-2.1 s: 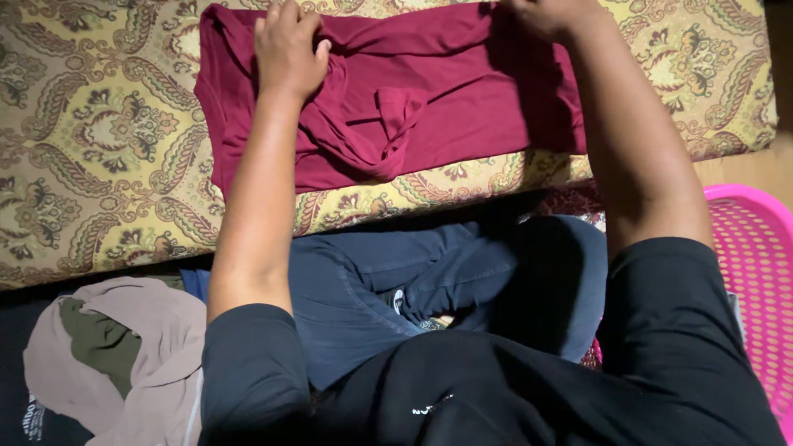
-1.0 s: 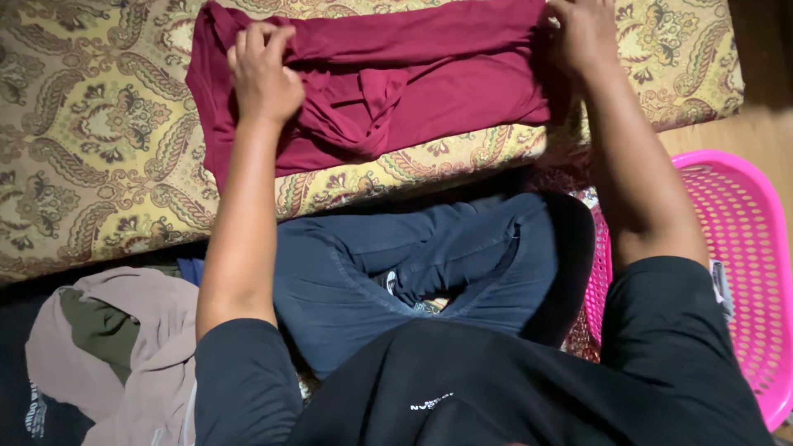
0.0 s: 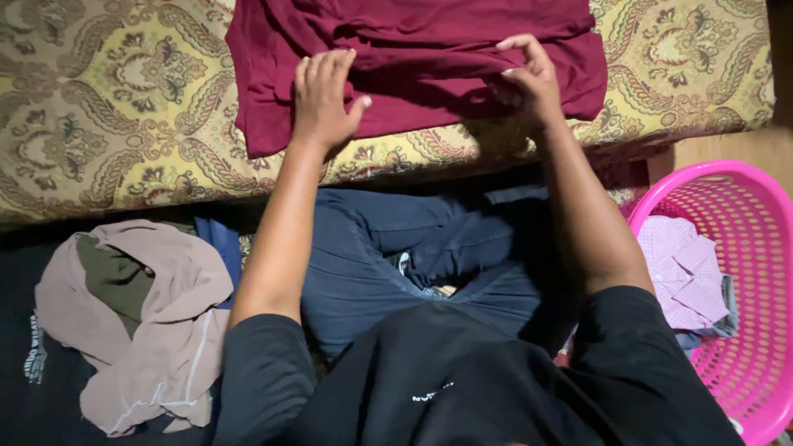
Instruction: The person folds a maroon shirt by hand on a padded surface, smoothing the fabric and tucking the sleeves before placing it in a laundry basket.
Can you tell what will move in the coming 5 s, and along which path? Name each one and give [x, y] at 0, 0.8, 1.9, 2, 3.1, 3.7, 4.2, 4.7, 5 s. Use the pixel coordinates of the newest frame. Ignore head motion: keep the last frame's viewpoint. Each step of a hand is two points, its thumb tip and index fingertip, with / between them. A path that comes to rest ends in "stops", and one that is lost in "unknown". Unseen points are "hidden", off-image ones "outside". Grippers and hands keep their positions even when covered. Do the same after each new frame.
maroon long-sleeved shirt: [415, 64] [408, 73] [408, 63] [408, 65] [412, 61] [428, 58] [439, 56] [410, 64] [408, 65]
left hand: [369, 97]/[353, 57] [340, 112]/[328, 103] [337, 59]/[319, 67] [337, 39]/[316, 54] [316, 62]/[283, 35] [346, 92]/[308, 65] [302, 88]/[301, 74] [308, 82]/[308, 70] [308, 73]/[310, 71]
right hand: [501, 78]/[498, 53] outside/[380, 11] [361, 134]/[343, 112] [361, 134]/[339, 117] [322, 15]/[325, 12] [341, 2]/[345, 13] unknown

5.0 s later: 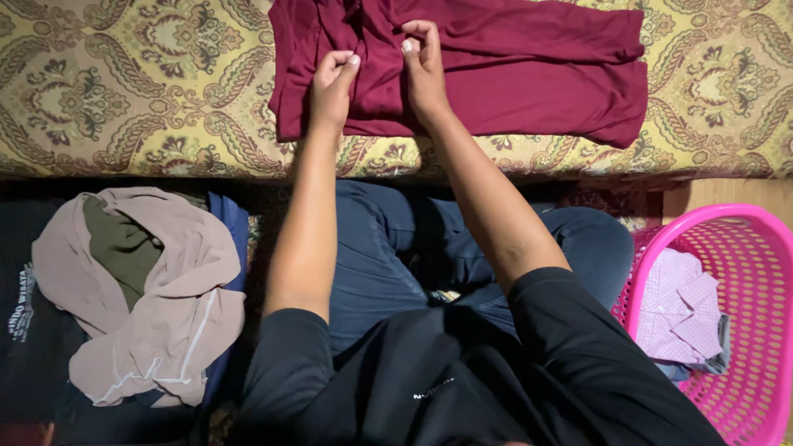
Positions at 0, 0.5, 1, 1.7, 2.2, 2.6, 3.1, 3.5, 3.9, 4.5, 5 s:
maroon long-sleeved shirt: [458, 67] [460, 66] [459, 65] [452, 71] [461, 56] [447, 47] [448, 59] [463, 57] [466, 78] [480, 79] [484, 86]
left hand: [356, 59]/[357, 58] [353, 14]/outside outside [353, 90]/[335, 73] [351, 86]/[332, 70] [335, 85]/[329, 77] [382, 107]/[372, 80] [395, 134]/[389, 81] [405, 130]/[412, 107] [364, 115]/[380, 99] [387, 148]/[397, 118]
right hand: [403, 40]/[407, 29] [406, 40]/[413, 27] [400, 39]/[409, 24] [391, 60]/[401, 45] outside outside [371, 97]/[360, 52] [419, 117]/[430, 67] [503, 136]/[501, 112] [586, 133]/[584, 112] [596, 141]/[592, 110]

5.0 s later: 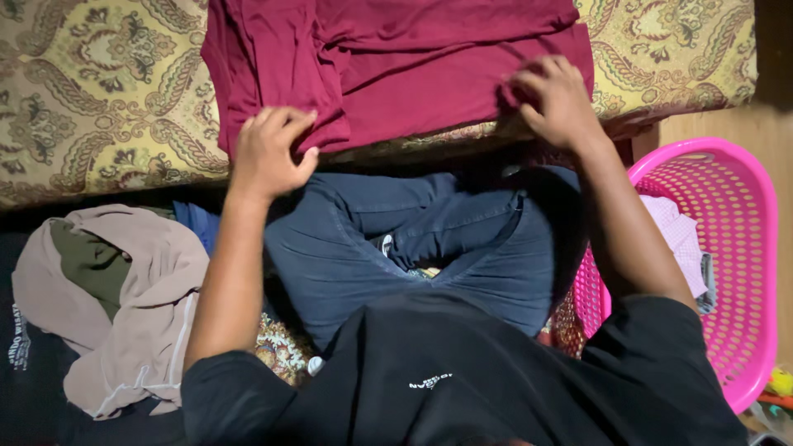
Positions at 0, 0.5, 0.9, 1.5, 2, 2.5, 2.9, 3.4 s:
maroon long-sleeved shirt: [396, 68] [400, 61] [404, 65] [417, 57] [406, 59] [420, 60] [387, 57] [412, 54]
left hand: [309, 147]/[312, 115] [389, 66]/[380, 35] [394, 45]/[383, 13] [437, 40]/outside [415, 66]/[395, 22] [319, 79]/[285, 33] [318, 82]/[292, 42] [318, 82]/[288, 43]
right hand: [524, 106]/[514, 75] [437, 57]/[446, 12] [486, 30]/outside [503, 7]/outside [523, 10]/outside [354, 73]/[336, 21] [284, 59]/[275, 15] [313, 41]/outside

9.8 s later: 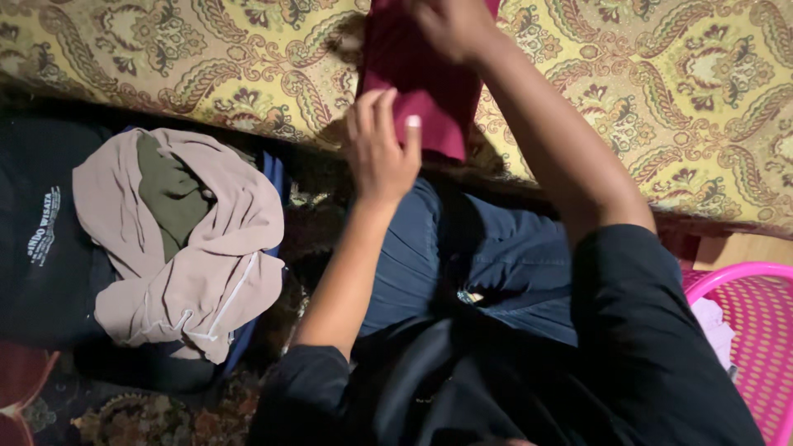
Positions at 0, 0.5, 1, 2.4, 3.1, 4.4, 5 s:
maroon long-sleeved shirt: [421, 77] [426, 71] [447, 94] [470, 93] [466, 93] [491, 85] [498, 83]
left hand: [410, 118]/[385, 91] [438, 116]/[395, 77] [397, 88]/[383, 78] [471, 85]/[453, 45] [425, 69]/[389, 48] [536, 140]/[543, 84] [563, 94]/[549, 95]

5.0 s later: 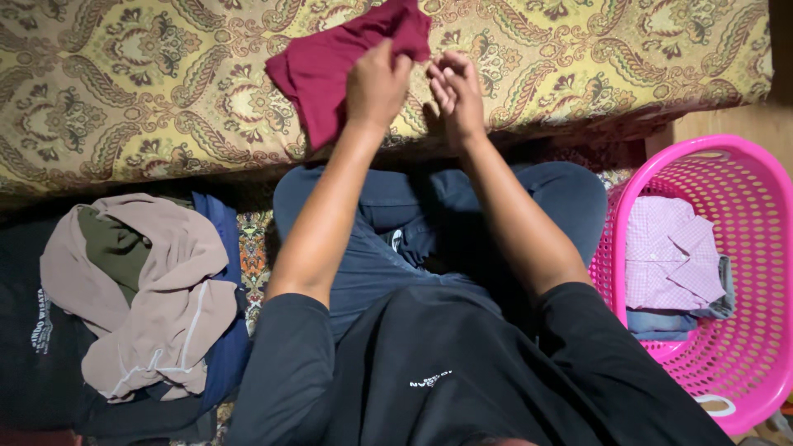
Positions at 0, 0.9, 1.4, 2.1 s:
maroon long-sleeved shirt: [342, 69] [376, 57] [383, 57] [382, 65]
left hand: [403, 56]/[396, 61] [319, 91]/[289, 64] [323, 24]/[308, 33] [332, 37]/[334, 37]
right hand: [448, 73]/[445, 55] [444, 25]/[442, 12] [446, 35]/[462, 12] [421, 56]/[433, 51]

